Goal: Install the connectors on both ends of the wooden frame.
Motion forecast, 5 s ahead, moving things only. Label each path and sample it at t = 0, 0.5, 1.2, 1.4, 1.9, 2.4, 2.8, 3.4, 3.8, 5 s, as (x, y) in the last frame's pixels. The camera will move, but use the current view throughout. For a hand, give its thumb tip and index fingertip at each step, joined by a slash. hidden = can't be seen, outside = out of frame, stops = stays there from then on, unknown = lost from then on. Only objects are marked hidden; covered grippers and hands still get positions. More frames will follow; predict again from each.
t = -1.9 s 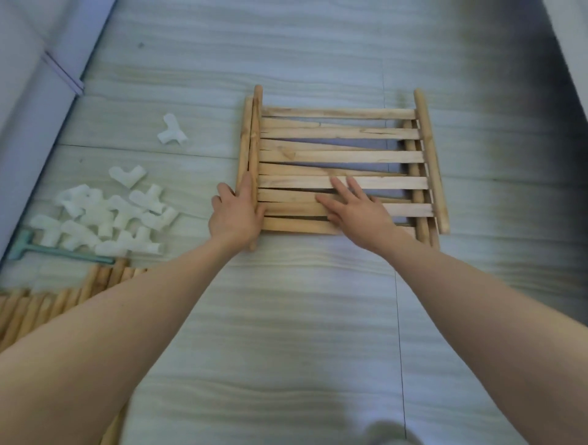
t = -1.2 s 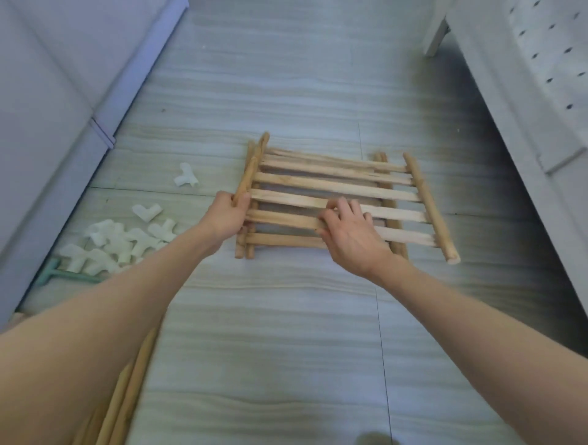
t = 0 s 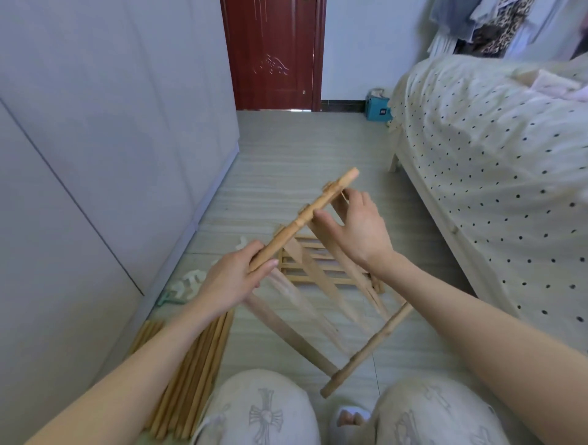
slatted wooden frame: (323, 283) (313, 292) (308, 289) (298, 271) (292, 257) (301, 268) (329, 304) (338, 307) stops
white three-way plastic connector: (226, 296) (226, 296) (226, 296) (226, 296) (226, 296) (214, 274) (230, 272) (247, 292) (256, 280) (266, 278)
left hand: (277, 260)/(266, 264) (297, 276)/(285, 259) (243, 264)/(256, 251) (214, 286)/(220, 274) (222, 292)/(219, 286) (216, 266)/(215, 262) (222, 265)/(228, 261) (247, 279)/(251, 279) (260, 279)/(260, 269) (270, 281)/(276, 269)
right hand: (317, 209)/(339, 195) (299, 266)/(298, 255) (268, 259)/(267, 244) (269, 229)/(269, 218) (260, 223)/(265, 215) (258, 244)/(260, 235) (288, 281)/(288, 265) (295, 284)/(294, 266) stops

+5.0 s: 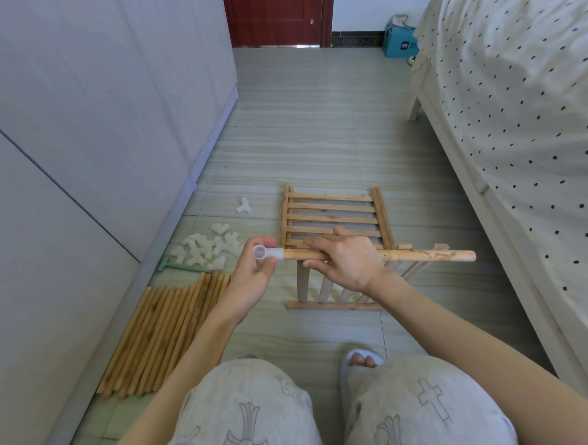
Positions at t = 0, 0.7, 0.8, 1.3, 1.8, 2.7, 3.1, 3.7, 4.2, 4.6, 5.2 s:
slatted wooden frame: (351, 285) (347, 279) (347, 277) (344, 269) (343, 265) (350, 253) (352, 255) (350, 255) (353, 260) (335, 260) (311, 226)
white three-way plastic connector: (266, 252) (271, 251) (267, 251) (273, 241) (269, 242) (285, 235) (289, 241) (288, 237) (288, 230) (275, 232) (252, 189)
round wooden stick: (202, 335) (202, 335) (202, 335) (202, 335) (202, 335) (202, 335) (202, 335) (202, 335) (202, 335) (202, 335) (219, 328)
left hand: (272, 255)/(277, 243) (275, 234)/(281, 242) (256, 227)/(278, 238) (264, 234)/(279, 231) (267, 217)/(279, 231) (295, 204)/(322, 212) (295, 209)/(311, 224) (293, 198)/(314, 212) (280, 200)/(295, 212) (228, 272)/(239, 277) (229, 304)/(228, 299)
right hand: (303, 260)/(301, 240) (301, 251)/(300, 234) (300, 251)/(299, 234) (303, 245)/(303, 229) (299, 243)/(299, 226) (345, 197)/(363, 226) (351, 203)/(367, 236) (352, 203)/(364, 232) (348, 197)/(355, 218) (294, 226)/(299, 216) (271, 190)/(279, 181)

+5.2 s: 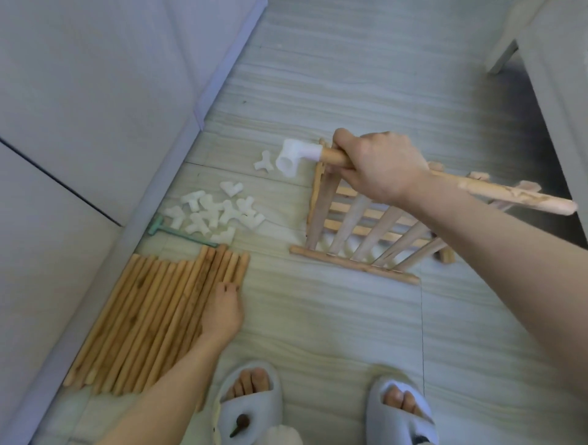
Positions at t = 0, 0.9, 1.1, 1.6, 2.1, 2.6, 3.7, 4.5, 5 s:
slatted wooden frame: (379, 229) (381, 226) (382, 216) (351, 222) (350, 326) (368, 342) (383, 385) (381, 390) (388, 398)
white three-way plastic connector: (295, 155) (295, 160) (304, 149) (410, 86) (504, 275) (512, 301) (549, 365) (551, 366) (554, 372)
round wooden stick: (221, 326) (225, 277) (235, 269) (264, 180) (332, 279) (364, 310) (331, 331) (357, 341) (371, 348)
left hand: (235, 295)/(235, 286) (251, 231)/(260, 234) (266, 211)/(273, 214) (305, 165)/(300, 167) (391, 268)/(385, 256) (420, 291)/(407, 273) (407, 325)/(377, 314) (446, 355)/(408, 319) (471, 365)/(430, 324)
right hand: (326, 161)/(339, 146) (324, 162)/(339, 155) (329, 155)/(344, 145) (390, 118)/(404, 137) (463, 282)/(466, 279) (542, 287)/(499, 278) (520, 357)/(535, 349) (554, 356)/(535, 372) (546, 359)/(545, 385)

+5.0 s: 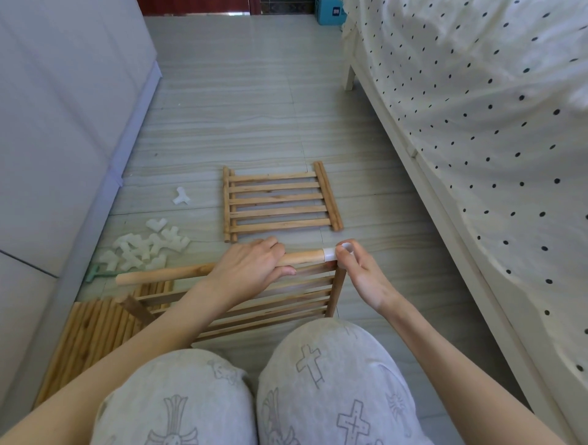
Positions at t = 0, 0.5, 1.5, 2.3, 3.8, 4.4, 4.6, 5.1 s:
slatted wooden frame: (253, 301) (252, 301) (254, 300) (256, 294) (260, 249) (271, 269) stops
white three-way plastic connector: (337, 251) (334, 248) (342, 240) (354, 235) (351, 208) (372, 233) (371, 231) (370, 227)
round wooden stick: (221, 267) (224, 267) (241, 249) (261, 242) (274, 214) (278, 240) (278, 236) (277, 234)
white three-way plastic connector: (145, 260) (145, 260) (145, 260) (145, 260) (139, 243) (134, 267) (142, 257) (144, 246)
left hand: (297, 265)/(279, 254) (299, 263)/(285, 254) (180, 271)/(183, 242) (169, 268)/(171, 246) (126, 238)/(132, 234) (126, 256)/(148, 262) (126, 247)/(152, 250) (130, 233)/(149, 233)
right hand: (334, 247)/(333, 259) (333, 244)/(328, 254) (342, 232)/(336, 243) (231, 266)/(231, 250) (241, 236)/(242, 232) (242, 255)/(244, 252) stops

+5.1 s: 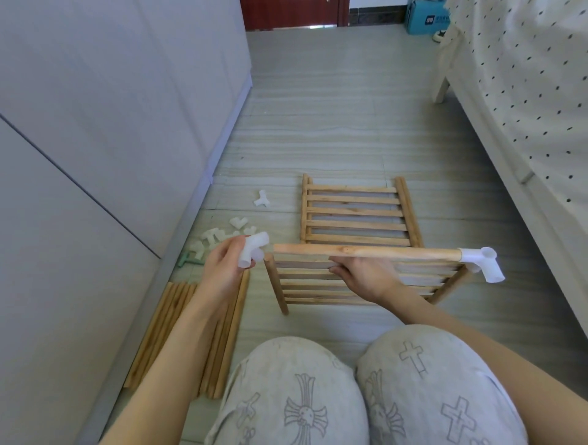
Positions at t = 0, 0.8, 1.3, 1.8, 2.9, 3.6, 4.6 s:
slatted wooden frame: (360, 285) (362, 287) (361, 288) (360, 289) (363, 292) (363, 298) (355, 295)
white three-way plastic connector: (482, 261) (481, 258) (484, 264) (488, 272) (496, 273) (497, 262) (471, 256)
round wooden stick: (367, 251) (369, 247) (370, 252) (371, 254) (383, 258) (390, 250) (383, 251)
white three-way plastic connector: (253, 248) (269, 245) (268, 245) (254, 243) (278, 250) (284, 254) (295, 249)
left hand: (240, 234)/(255, 235) (255, 231)/(266, 232) (268, 234)/(268, 235) (247, 229)/(252, 234) (290, 242)/(269, 230) (293, 273)/(282, 256) (306, 262)/(300, 248)
right hand: (329, 263)/(333, 264) (333, 278)/(329, 254) (311, 250)/(311, 242) (313, 246)/(313, 237) (319, 252)/(314, 238) (321, 250)/(319, 243) (302, 251)/(289, 251)

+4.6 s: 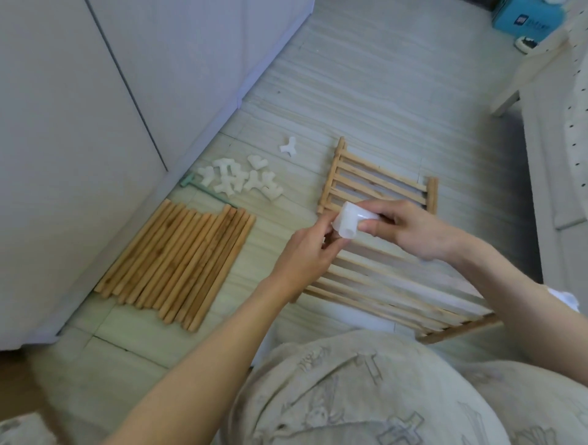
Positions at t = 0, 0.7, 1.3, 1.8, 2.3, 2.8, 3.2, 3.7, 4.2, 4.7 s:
slatted wooden frame: (395, 289) (399, 269) (369, 240) (356, 235) (348, 233) (350, 233) (400, 249) (405, 258) (442, 260) (550, 165)
white three-way plastic connector: (564, 299) (548, 320) (460, 329) (404, 312) (398, 306) (400, 311) (521, 331) outside outside outside
round wooden stick: (455, 257) (481, 242) (484, 284) (434, 283) (426, 282) (431, 287) (520, 274) (544, 210) (579, 122) outside
white three-way plastic connector: (352, 219) (384, 170) (502, 223) (458, 250) (443, 249) (451, 264) (513, 203) (497, 192) (463, 60) outside
left hand: (348, 235)/(344, 217) (366, 189)/(365, 160) (467, 214)/(481, 183) (453, 250)/(443, 231) (454, 250)/(438, 232) (447, 253)/(436, 240) (489, 210)/(480, 207) (455, 215)/(449, 219) (440, 62)/(457, 123) outside/(497, 46)
right hand: (355, 224)/(339, 218) (389, 175)/(378, 179) (505, 206)/(464, 207) (474, 225)/(452, 244) (461, 226)/(448, 244) (461, 217)/(443, 246) (542, 164)/(482, 189) (498, 147)/(518, 181) (586, 113)/(546, 143) (399, 188)/(444, 187)

